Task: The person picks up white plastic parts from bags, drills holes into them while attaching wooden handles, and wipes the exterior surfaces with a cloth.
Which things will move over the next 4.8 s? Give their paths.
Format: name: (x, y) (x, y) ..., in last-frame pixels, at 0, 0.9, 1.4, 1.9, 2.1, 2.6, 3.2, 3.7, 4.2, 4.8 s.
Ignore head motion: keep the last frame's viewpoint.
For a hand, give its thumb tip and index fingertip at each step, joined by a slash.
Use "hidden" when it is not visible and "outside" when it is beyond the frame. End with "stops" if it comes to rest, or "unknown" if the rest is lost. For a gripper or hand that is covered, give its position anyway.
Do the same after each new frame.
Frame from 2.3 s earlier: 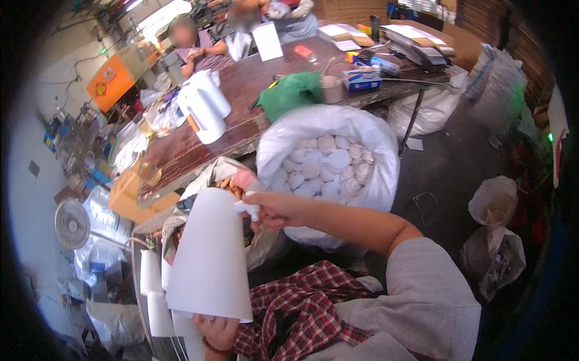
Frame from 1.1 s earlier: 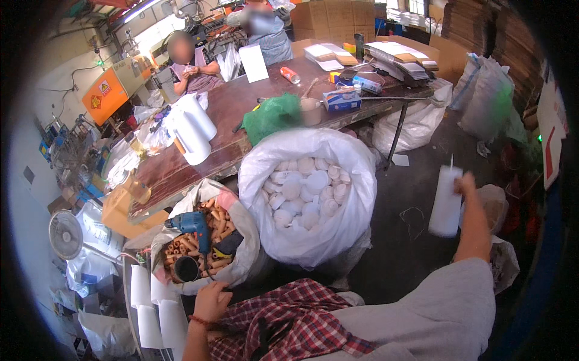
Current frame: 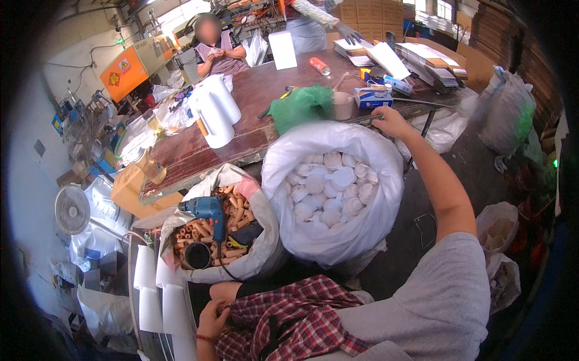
white plastic pitcher: (168, 273) (168, 273) (168, 273) (168, 273) (168, 273) (168, 273) (162, 287) (137, 302) (144, 331) outside
yellow and black wiping cloth: (244, 236) (244, 236) (244, 236) (244, 236) (244, 236) (244, 236) (250, 240) (222, 211) (128, 348) (135, 352)
left hand: (228, 311)/(223, 303) (236, 321)/(230, 315) (222, 329)/(215, 325) (170, 296)/(160, 291) (169, 263)/(158, 253) (177, 248)/(175, 240) (175, 279)/(169, 277) (133, 302)/(126, 307) (150, 345)/(146, 350) outside
right hand: (375, 122)/(375, 115) (355, 133)/(355, 128) (275, 162)/(275, 160) (224, 224)/(218, 223) (221, 235)/(214, 232) (251, 231)/(242, 218) (258, 241)/(251, 233) (222, 199)/(218, 201) (130, 339)/(124, 335) (142, 349)/(134, 348)

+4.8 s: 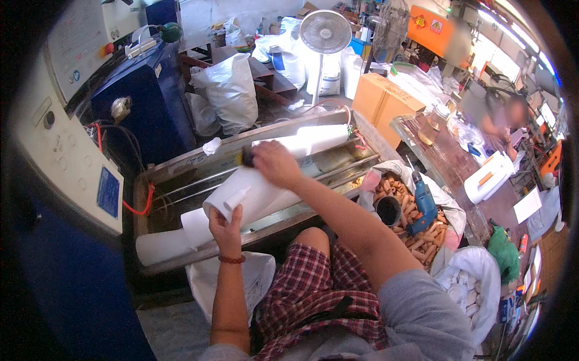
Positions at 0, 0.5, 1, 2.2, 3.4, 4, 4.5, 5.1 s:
white plastic pitcher: (246, 192) (256, 202) (251, 199) (294, 193) (313, 282) (330, 284) (332, 288) (322, 280)
yellow and black wiping cloth: (246, 157) (250, 170) (257, 161) (334, 202) (440, 236) stops
wooden handle: hidden hidden hidden hidden hidden (317, 260) (308, 264) (292, 256)
left hand: (238, 207)/(223, 198) (240, 221)/(226, 216) (216, 222)/(219, 214) (256, 228)/(265, 215) (273, 269)/(260, 256) (297, 271)/(284, 257) (302, 276)/(286, 259) (279, 265)/(277, 251)
right hand: (255, 166)/(250, 155) (248, 173)/(252, 173) (267, 174)/(264, 155) (328, 215)/(335, 201) (410, 257)/(413, 249) (325, 268)/(320, 253) (313, 271)/(302, 257) (367, 261)/(369, 244)

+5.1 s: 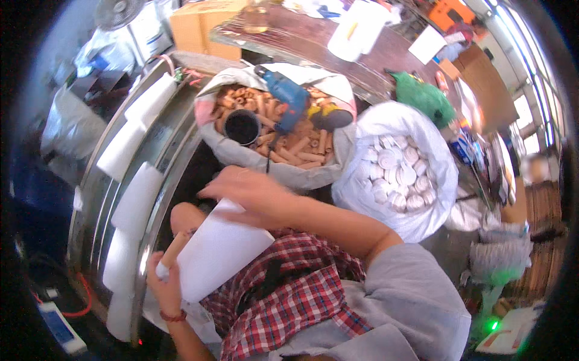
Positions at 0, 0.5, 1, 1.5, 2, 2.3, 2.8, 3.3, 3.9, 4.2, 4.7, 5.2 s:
white plastic pitcher: (219, 251) (197, 237) (138, 199) (129, 218) (129, 218) (122, 222) (126, 221) (168, 224) (231, 253) stops
wooden handle: (175, 248) (146, 235) (150, 245) (155, 255) (159, 253) (154, 258) (157, 258) (145, 255) (199, 239) stops
white plastic lid: hidden (405, 180) (357, 136) (147, 213) (159, 201) (154, 208) (172, 208) (210, 286) hidden hidden hidden hidden
blue electric drill: (288, 93) (288, 93) (288, 93) (288, 93) (288, 93) (288, 93) (288, 93) (288, 93) (290, 91) (289, 90) (301, 92) (284, 150)
left hand: (174, 263)/(162, 253) (156, 238)/(153, 234) (150, 234)/(151, 234) (148, 248)/(148, 244) (146, 248)/(145, 244) (143, 252)/(141, 253) (148, 252)/(145, 256) (150, 252)/(150, 244) (213, 162)/(213, 154) (235, 134)/(237, 129) (237, 128)/(232, 132) (172, 176)/(175, 174)
right hand: (230, 214)/(217, 195) (403, 183)/(408, 180) (358, 154)/(359, 123) (159, 228)/(137, 192) (155, 183)/(161, 173) (173, 237)/(163, 233) (185, 228)/(187, 203) (248, 172)/(247, 183) (308, 99)/(296, 109) (305, 97)/(293, 103) (315, 102)/(307, 107) (316, 162)/(305, 164)

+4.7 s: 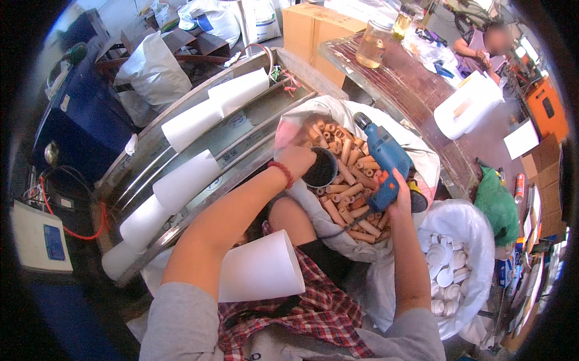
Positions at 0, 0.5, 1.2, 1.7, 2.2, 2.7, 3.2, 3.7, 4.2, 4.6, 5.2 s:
white plastic pitcher: (253, 269) (253, 269) (253, 269) (253, 269) (249, 285) (214, 289) (213, 290) (219, 294) (218, 297) (223, 310) (249, 306)
wooden handle: (226, 245) (226, 245) (226, 245) (226, 245) (219, 256) (192, 253) (192, 253) (200, 253) (197, 256) (197, 269) (209, 285)
blue electric drill: (387, 152) (346, 213) (309, 228) (310, 230) (311, 228) (310, 232) (309, 234) (307, 235) (301, 236) (304, 245) (363, 200)
small black screw: hidden (229, 183) (205, 225) (203, 228) (212, 232) (213, 242) (214, 246) hidden hidden hidden hidden
left hand: (309, 159)/(303, 159) (223, 185)/(228, 183) (202, 228)/(203, 219) (200, 232)/(202, 220) (210, 264)/(214, 264) (186, 256)/(191, 258) (188, 256)/(193, 248) (198, 259)/(201, 250) (198, 263)/(198, 255) (202, 278)/(199, 266) (226, 292)/(210, 287)
right hand: (397, 168)/(386, 169) (368, 239)/(358, 232) (331, 245)/(323, 242) (331, 245)/(324, 240) (335, 244)/(327, 240) (334, 244)/(326, 237) (335, 245)/(325, 238) (333, 246)/(322, 238) (330, 251)/(320, 243) (332, 263)/(320, 248) (385, 224)/(375, 215)

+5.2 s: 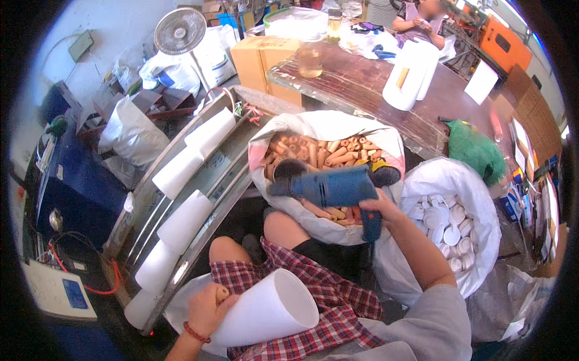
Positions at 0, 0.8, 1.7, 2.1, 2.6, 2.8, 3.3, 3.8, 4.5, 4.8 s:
white plastic pitcher: (265, 311) (274, 281) (404, 86) (406, 78) stops
wooden handle: (221, 293) (241, 288) (427, 85) hidden hidden hidden hidden (406, 77) stops
blue electric drill: (335, 187) (338, 143) stops
white plastic pitcher: hidden hidden hidden hidden outside outside outside (154, 353) (172, 257) (177, 261)
left hand: (239, 300)/(224, 299) (238, 300)/(224, 279) (152, 291)/(148, 294) (169, 356)/(164, 360) outside outside outside (166, 349)/(159, 353) (137, 280)/(148, 262) (141, 281)/(150, 264)
right hand: (361, 201)/(351, 198) (280, 259)/(267, 240) (408, 87)/(409, 93) (412, 98)/(412, 96) (353, 83)/(352, 80) (303, 100)/(298, 95) (278, 166)/(272, 158) (240, 241)/(230, 236) (224, 251)/(217, 248) (224, 257)/(218, 256)

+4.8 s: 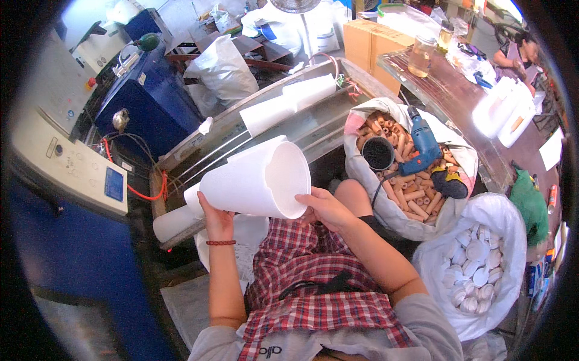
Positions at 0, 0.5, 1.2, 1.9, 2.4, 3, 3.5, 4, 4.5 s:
white plastic pitcher: (255, 180) (464, 179) hidden (444, 347) (444, 349) (448, 360) outside (449, 360) outside
left hand: (198, 193)/(213, 181) (278, 156)/(299, 161) (309, 178)/(313, 185) (315, 185)/(317, 189) (316, 190)/(317, 194) (315, 190)/(316, 195) (314, 191)/(316, 195) (314, 191)/(315, 194) (318, 215)/(320, 198)
right hand: (299, 195)/(291, 194) (441, 228)/(446, 214) unknown

